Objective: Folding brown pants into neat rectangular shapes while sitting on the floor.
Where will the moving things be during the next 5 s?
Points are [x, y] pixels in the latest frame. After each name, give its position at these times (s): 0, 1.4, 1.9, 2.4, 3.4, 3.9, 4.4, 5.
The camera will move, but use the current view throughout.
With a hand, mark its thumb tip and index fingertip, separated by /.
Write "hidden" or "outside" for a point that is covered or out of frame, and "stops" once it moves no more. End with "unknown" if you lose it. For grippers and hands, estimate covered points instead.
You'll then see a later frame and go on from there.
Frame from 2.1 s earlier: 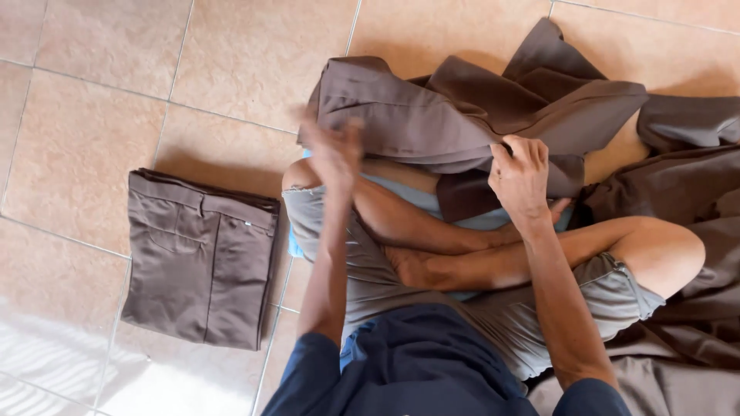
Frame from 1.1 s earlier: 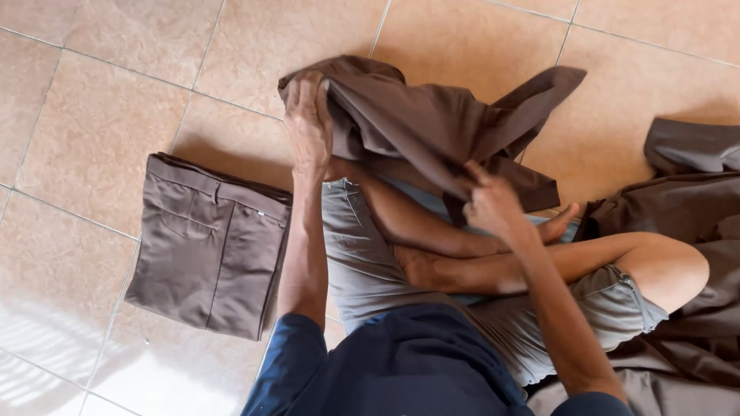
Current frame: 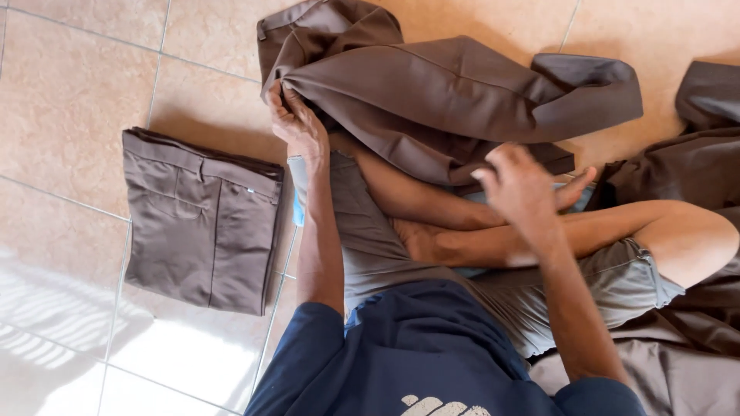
brown pants: [428, 98] [432, 107] [478, 102] [497, 42] [427, 78] [411, 80] [415, 76] [406, 78]
left hand: [286, 84]/[287, 81] [284, 87]/[282, 82] [312, 67]/[315, 61] [256, 45]/[261, 26] [399, 97]/[396, 81] [375, 96]/[357, 76] [385, 70]/[378, 48] [399, 56]/[386, 37]
right hand: [485, 173]/[494, 157] [534, 191]/[534, 168] outside [706, 131]/[715, 118] [577, 123]/[601, 120] [565, 123]/[581, 124] [575, 124]/[585, 128] [573, 122]/[583, 132]

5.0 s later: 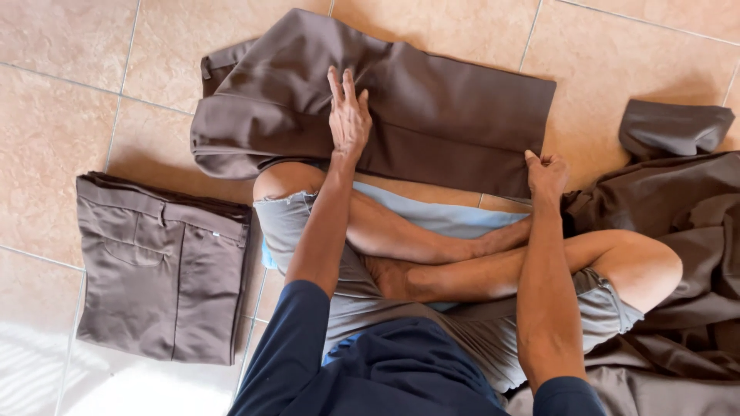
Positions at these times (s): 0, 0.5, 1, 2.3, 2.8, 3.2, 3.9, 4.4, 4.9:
brown pants: [372, 110] [381, 106] [377, 105] [376, 110] [329, 103] [359, 106] [409, 113] [393, 97] [391, 95]
left hand: [365, 91]/[351, 73] [410, 140]/[396, 103] [409, 138]/[394, 100] [393, 133]/[388, 103] [389, 129]/[386, 130] [395, 137]/[394, 130] [377, 138]/[357, 112] [366, 108]/[355, 83] [498, 151]/[488, 145]
right hand: [530, 150]/[540, 159] [472, 147]/[494, 113] [535, 141]/[553, 139] [542, 135]/[552, 140] [463, 132]/[473, 131] [513, 124]/[523, 125] [563, 133]/[581, 128] [548, 136]/[559, 146] [555, 131]/[559, 149]

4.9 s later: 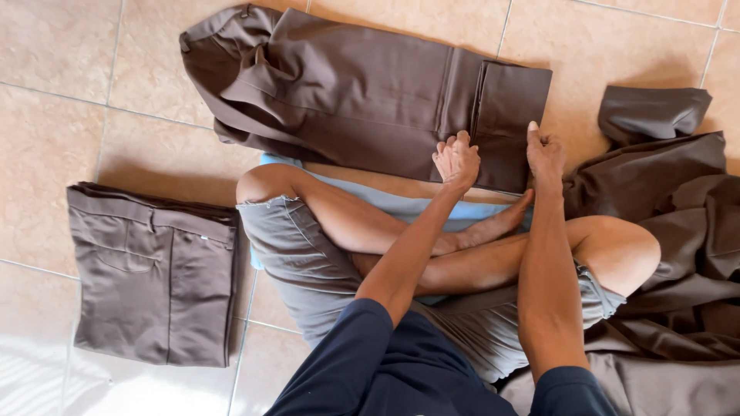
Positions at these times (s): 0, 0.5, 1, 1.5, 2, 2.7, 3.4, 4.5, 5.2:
brown pants: [368, 98] [332, 98] [390, 108] [399, 108] [385, 112] [418, 114] [399, 112] [390, 105] [406, 103]
left hand: [476, 148]/[466, 143] [324, 129]/[316, 127] [410, 148]/[395, 135] [329, 146]/[312, 142] [244, 112]/[246, 133] [277, 131]/[269, 138] [275, 137]/[270, 153] [252, 78]/[233, 88] [330, 101]/[331, 84]
right hand: [530, 125]/[537, 143] [466, 132]/[470, 136] [534, 143]/[545, 149] [537, 138]/[547, 154] [503, 129]/[536, 123] [508, 128]/[556, 107] [427, 163]/[461, 125] [422, 161]/[460, 122] [423, 159]/[461, 119]

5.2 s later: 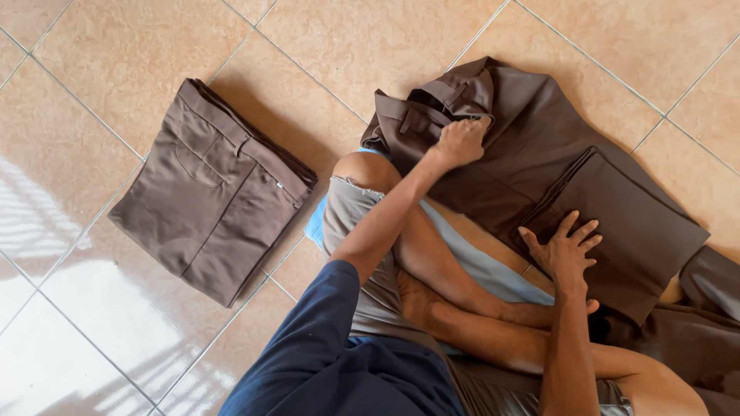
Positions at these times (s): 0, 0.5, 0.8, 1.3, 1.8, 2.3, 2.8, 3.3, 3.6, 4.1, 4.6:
brown pants: [538, 173] [518, 163] [519, 164] [521, 164] [534, 174] [537, 172] [513, 165] [538, 175] [550, 187] stops
left hand: [473, 134]/[482, 120] [438, 63]/[412, 34] [427, 111]/[413, 102] [383, 113]/[348, 118] [502, 131]/[492, 122] [386, 102]/[371, 131] [365, 106]/[359, 122] [464, 175]/[453, 138] [503, 188]/[516, 157] [541, 228]/[556, 207] [531, 231]/[549, 208]
right hand: [523, 230]/[576, 215] [521, 231]/[573, 219] [523, 233]/[577, 220] [525, 232]/[580, 217] [485, 187]/[521, 161] [527, 134]/[526, 131] [457, 184]/[478, 171] [513, 216]/[538, 203] [525, 238]/[558, 221] [570, 259]/[588, 244] [663, 304]/[668, 319]

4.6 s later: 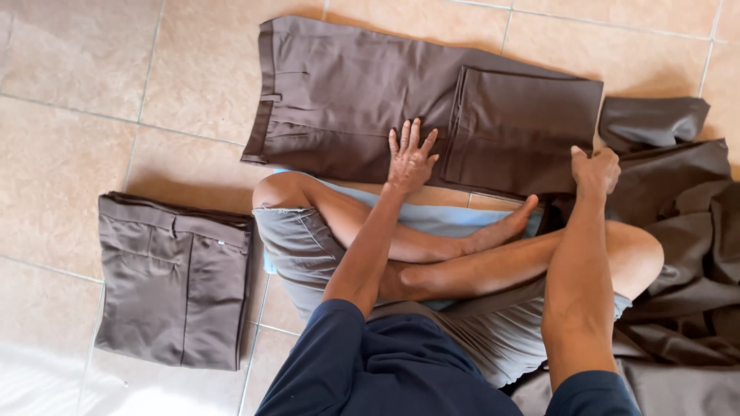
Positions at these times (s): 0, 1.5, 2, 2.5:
brown pants: [425, 116] [348, 99] [413, 109] [411, 105]
left hand: [437, 155]/[437, 128] [394, 161]/[405, 160] [357, 124]/[344, 128] [333, 134]/[323, 130]
right hand: [577, 151]/[589, 160] [434, 133]/[445, 135] [510, 134]/[516, 142] [488, 134]/[506, 134]

